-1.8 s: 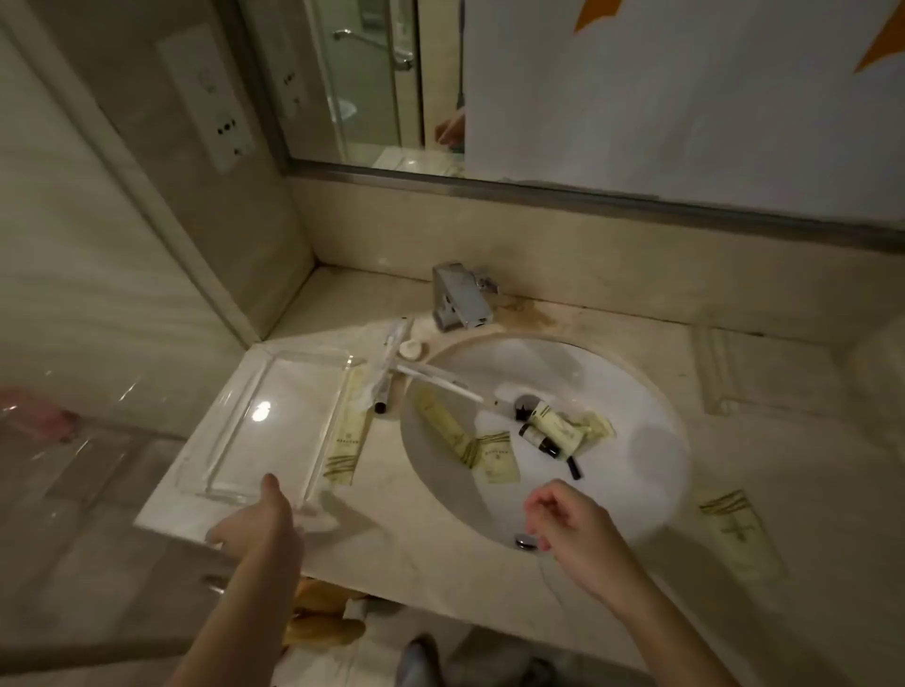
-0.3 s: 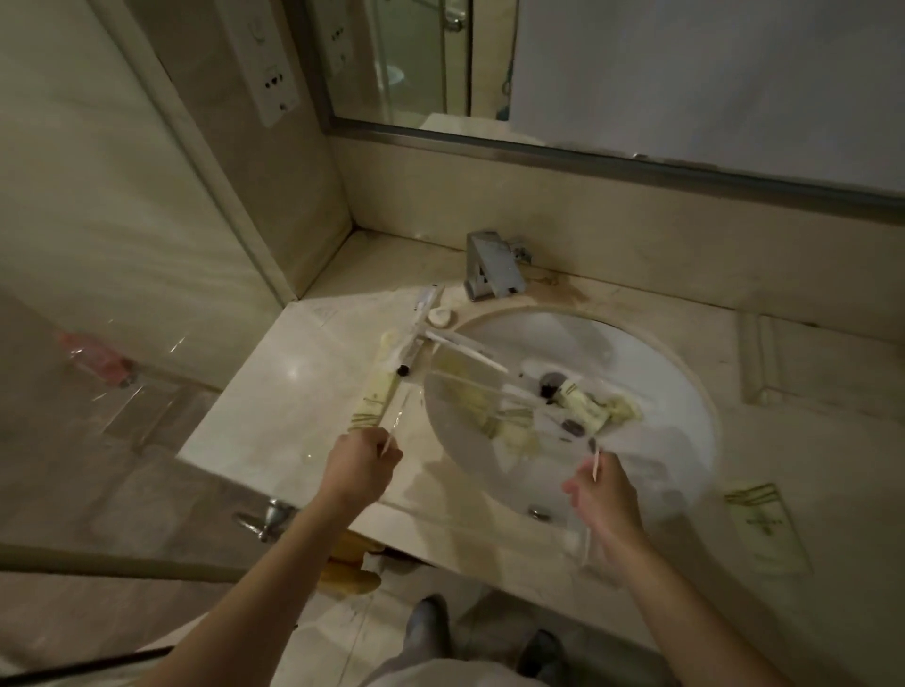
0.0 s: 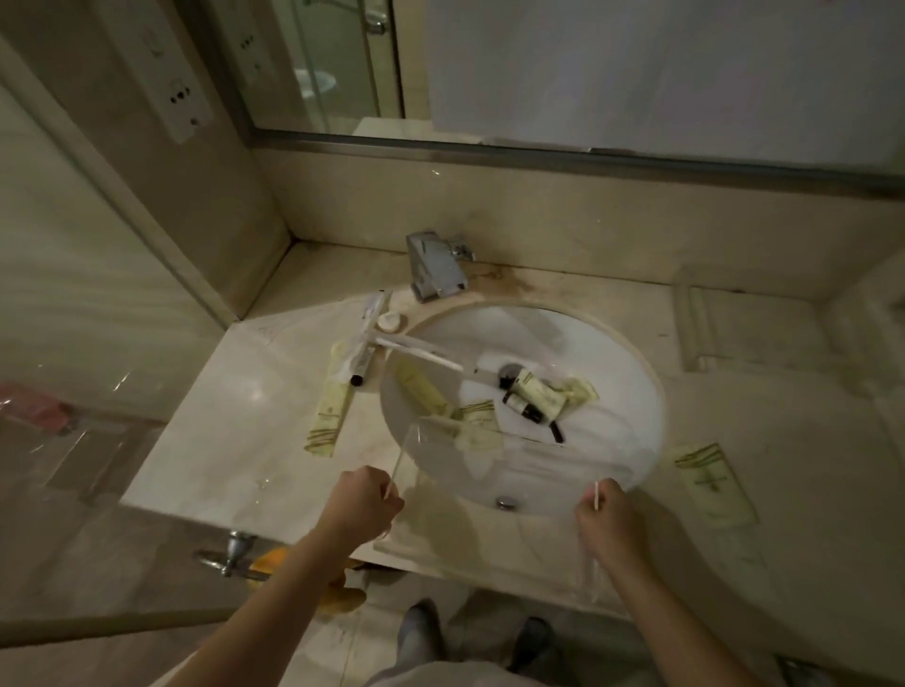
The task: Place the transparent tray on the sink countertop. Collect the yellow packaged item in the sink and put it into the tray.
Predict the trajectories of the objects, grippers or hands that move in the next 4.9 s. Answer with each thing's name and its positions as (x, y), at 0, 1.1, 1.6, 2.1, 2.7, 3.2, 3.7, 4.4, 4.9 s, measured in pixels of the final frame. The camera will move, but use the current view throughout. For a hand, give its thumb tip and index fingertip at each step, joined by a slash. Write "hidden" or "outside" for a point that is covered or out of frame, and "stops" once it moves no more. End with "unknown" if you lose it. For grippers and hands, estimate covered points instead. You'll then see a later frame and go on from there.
transparent tray: (495, 507) (507, 522) stops
square yellow packet: (479, 425) (479, 425) (487, 430) (519, 387) (483, 422) (443, 505) (439, 543) hidden hidden
square yellow packet: (537, 392) (537, 392) (531, 387) (553, 370) (525, 427) (496, 511) (472, 544) (464, 542) (447, 546)
left hand: (396, 499)/(392, 507) (485, 393)/(477, 401) (484, 420)/(481, 402) (500, 379)/(506, 371) (483, 418)/(500, 408) (432, 494)/(459, 483) (431, 504)/(444, 493) (457, 524)/(457, 504) (543, 460)/(541, 447)
right hand: (584, 502)/(591, 513) (541, 403)/(541, 400) (547, 398)/(541, 399) (561, 395)/(573, 390) (541, 431)/(550, 420) (506, 490)/(503, 490) (468, 512)/(465, 512) (496, 505)/(498, 501) (561, 473)/(558, 473)

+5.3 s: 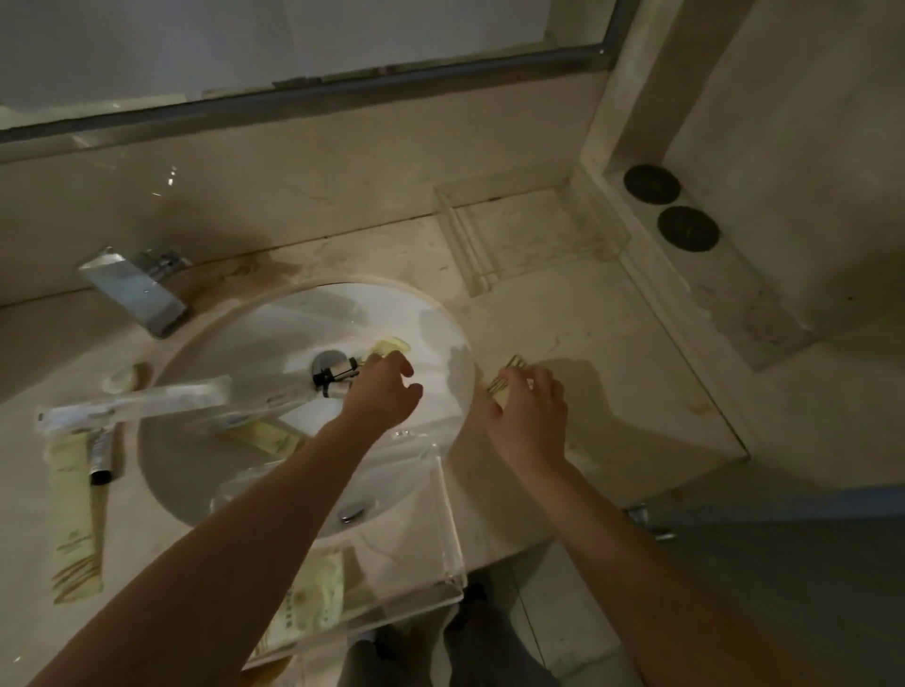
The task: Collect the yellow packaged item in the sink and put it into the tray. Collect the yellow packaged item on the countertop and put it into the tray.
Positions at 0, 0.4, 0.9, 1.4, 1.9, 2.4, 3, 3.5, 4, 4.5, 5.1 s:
square yellow packet: (389, 348) (389, 348) (391, 348) (375, 337) (312, 407) (306, 450) (348, 568) (347, 574) hidden hidden hidden
square yellow packet: (509, 380) (497, 370) (484, 360) (422, 365) (365, 415) (360, 450) (399, 566) (388, 579) (352, 572) (394, 557) (394, 557)
left hand: (417, 383)/(406, 369) (398, 373)/(391, 359) (380, 359)/(379, 344) (364, 365)/(355, 339) (286, 435)/(299, 408) (278, 480)/(277, 447) (312, 585)/(321, 523) (310, 600)/(312, 541) (309, 602)/(311, 539) (248, 500)/(235, 483) (72, 520)/(74, 505)
right hand: (494, 398)/(503, 375) (494, 387)/(519, 334) (491, 341)/(485, 346) (431, 344)/(426, 332) (345, 400)/(335, 394) (340, 436)/(346, 428) (382, 543)/(350, 536) (351, 548)/(348, 547) (349, 561)/(346, 543) (294, 493)/(297, 487) (248, 448)/(261, 458)

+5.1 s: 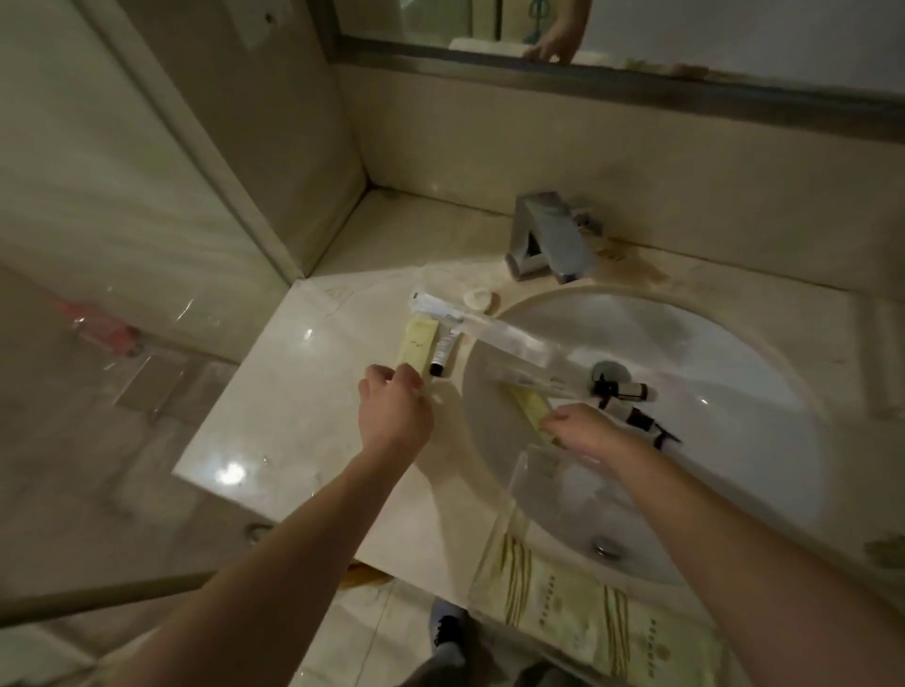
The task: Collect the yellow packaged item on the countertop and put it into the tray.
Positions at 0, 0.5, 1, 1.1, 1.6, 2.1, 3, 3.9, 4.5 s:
long yellow packet: (416, 348) (417, 350) (432, 368) (444, 362) (562, 368) (632, 401) (588, 400) (618, 461) (621, 484)
long yellow packet: (534, 411) (533, 416) (554, 414) (562, 403) (597, 382) (661, 445) (710, 478) (669, 505) (615, 538)
left hand: (414, 393)/(414, 380) (404, 383)/(399, 380) (430, 377)/(438, 374) (441, 377)/(454, 366) (591, 379)/(586, 356) (682, 448)/(662, 407) (626, 449)/(609, 392) (632, 525)/(626, 465) (603, 525)/(613, 492)
right hand: (543, 420)/(542, 434) (538, 434)/(541, 439) (589, 409)/(571, 412) (595, 397)/(581, 398) (620, 428)/(621, 409) (692, 461)/(701, 470) (736, 504)/(731, 496) (684, 515)/(701, 505) (663, 570)/(667, 536)

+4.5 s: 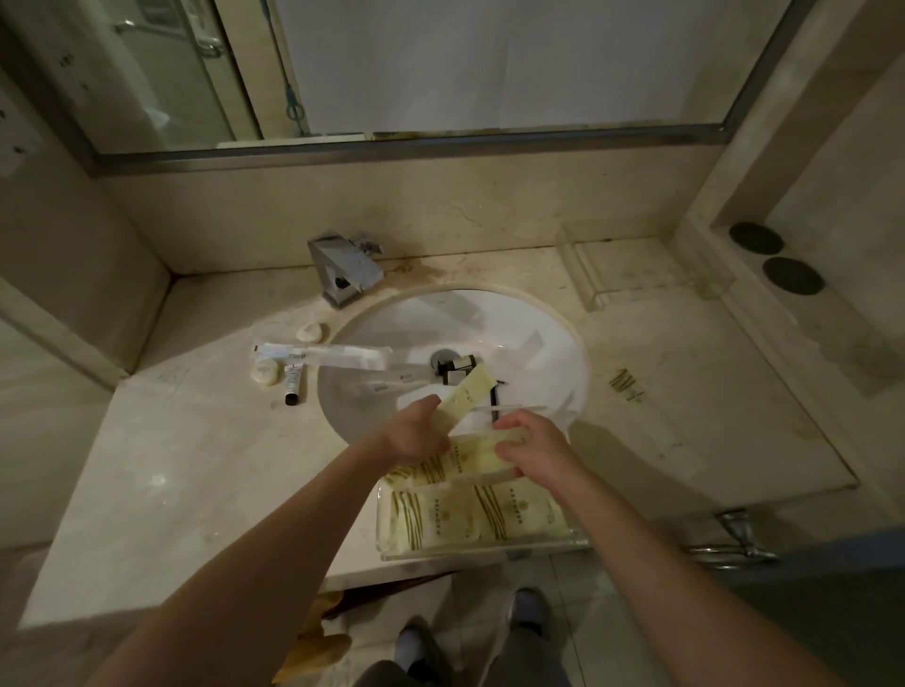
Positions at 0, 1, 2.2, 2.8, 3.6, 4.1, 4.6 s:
long yellow packet: (452, 408) (443, 418) (553, 386) (493, 368) (424, 394) (402, 439) (421, 433)
long yellow packet: (474, 456) (457, 468) (454, 477) stops
long pale yellow packet: (652, 419) (652, 419) (624, 416) (559, 359) (475, 352) (455, 417) (456, 425)
left hand: (448, 438)/(449, 416) (440, 442)/(433, 421) (549, 394)/(556, 381) (483, 377)/(493, 365) (415, 383)/(429, 364) (414, 415)/(452, 408) (432, 408)/(445, 393)
right hand: (496, 447)/(491, 425) (490, 475)/(480, 436) (653, 438)/(665, 424) (539, 382)/(536, 355) (506, 352)/(485, 340) (480, 391)/(459, 385) (472, 404)/(463, 398)

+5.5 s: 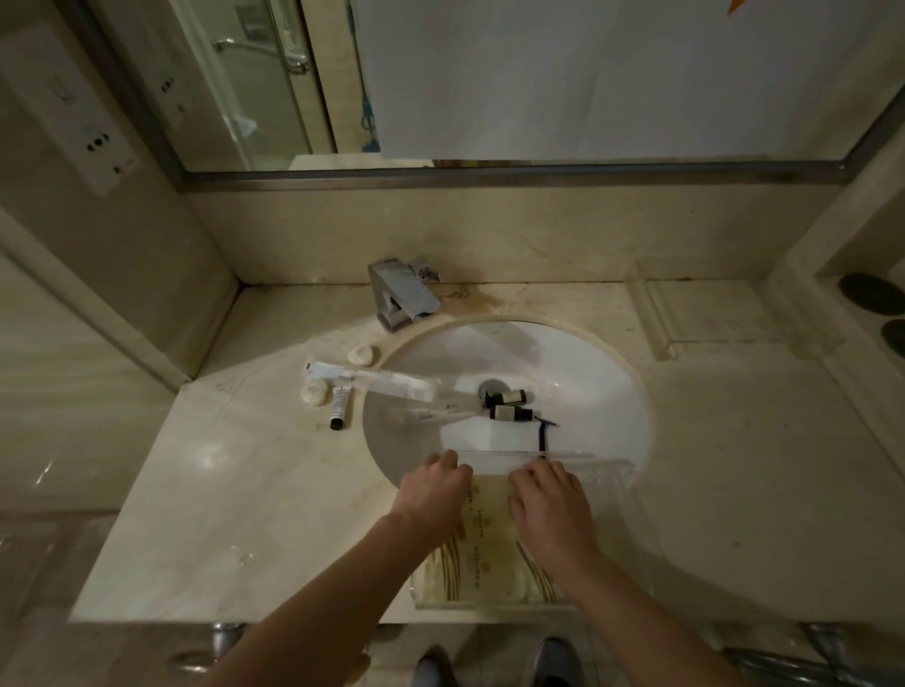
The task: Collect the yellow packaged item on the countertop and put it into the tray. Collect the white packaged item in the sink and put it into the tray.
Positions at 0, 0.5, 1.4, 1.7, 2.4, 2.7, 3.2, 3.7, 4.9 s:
long pale yellow packet: (489, 493) (472, 511) stops
white packaged toothbrush: (371, 380) (371, 380) (371, 380) (371, 380) (357, 383) (372, 397) (405, 408) (430, 389) (480, 364)
white packaged toothbrush: (436, 411) (436, 411) (436, 411) (436, 411) (448, 427) (459, 414) (486, 393) (559, 362) (524, 382)
left hand: (462, 494)/(465, 478) (475, 511)/(467, 490) (413, 408)/(396, 379) (415, 397)/(392, 357) (389, 404)/(373, 400) (387, 420)/(365, 407) (397, 440)/(402, 424) (431, 403)/(439, 388) (525, 418)/(520, 384)
right hand: (513, 501)/(513, 488) (512, 517)/(512, 497) (460, 428)/(461, 407) (449, 422)/(453, 395) (426, 417)/(427, 424) (440, 406)/(456, 382) (473, 376)/(464, 370) (543, 359)/(546, 357) (510, 364)/(502, 370)

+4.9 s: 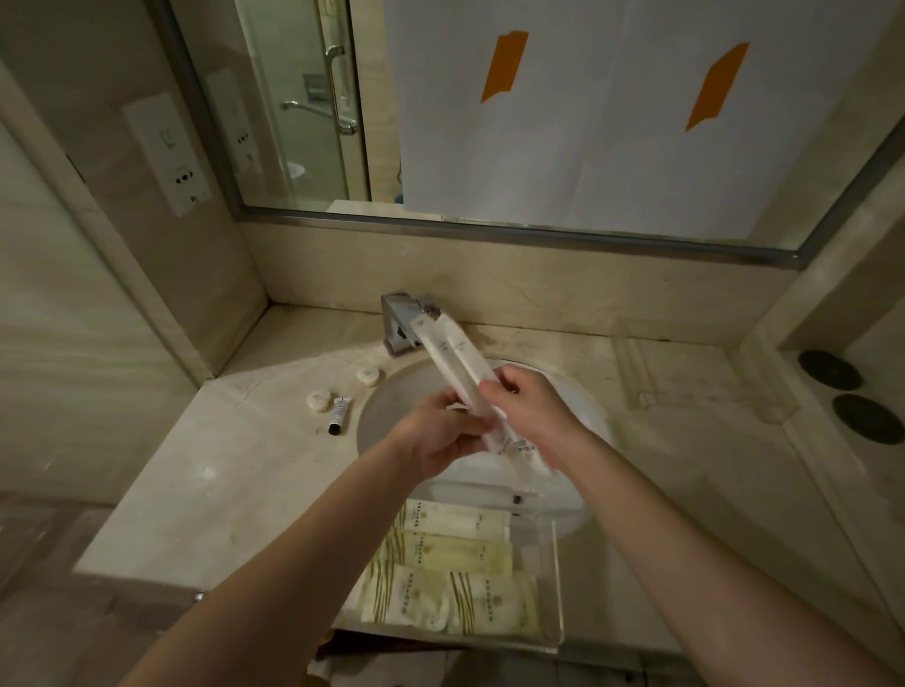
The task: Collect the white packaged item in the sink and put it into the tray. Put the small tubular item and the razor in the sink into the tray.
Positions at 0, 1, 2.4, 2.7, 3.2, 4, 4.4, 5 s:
white packaged toothbrush: (458, 380) (434, 525) (446, 517) (446, 513) (454, 517) stops
white packaged toothbrush: (491, 397) (455, 540) (463, 534) (459, 531) stops
small tube with black cap: (339, 415) (339, 415) (339, 415) (339, 415) (339, 415) (343, 407) (355, 408) (409, 417)
left hand: (490, 429)/(492, 402) (390, 518)/(397, 495) (420, 488)/(397, 487) (406, 488)/(390, 484) (411, 475)/(388, 454) (354, 437)/(354, 425) (349, 430)/(359, 418) (400, 428)/(413, 423)
right hand: (482, 382)/(475, 387) (458, 534)/(471, 537) (488, 500)/(481, 502) (478, 496)/(484, 488) (481, 479)/(489, 480) (471, 461)/(473, 456) (470, 460)/(472, 458) (491, 477)/(494, 480)

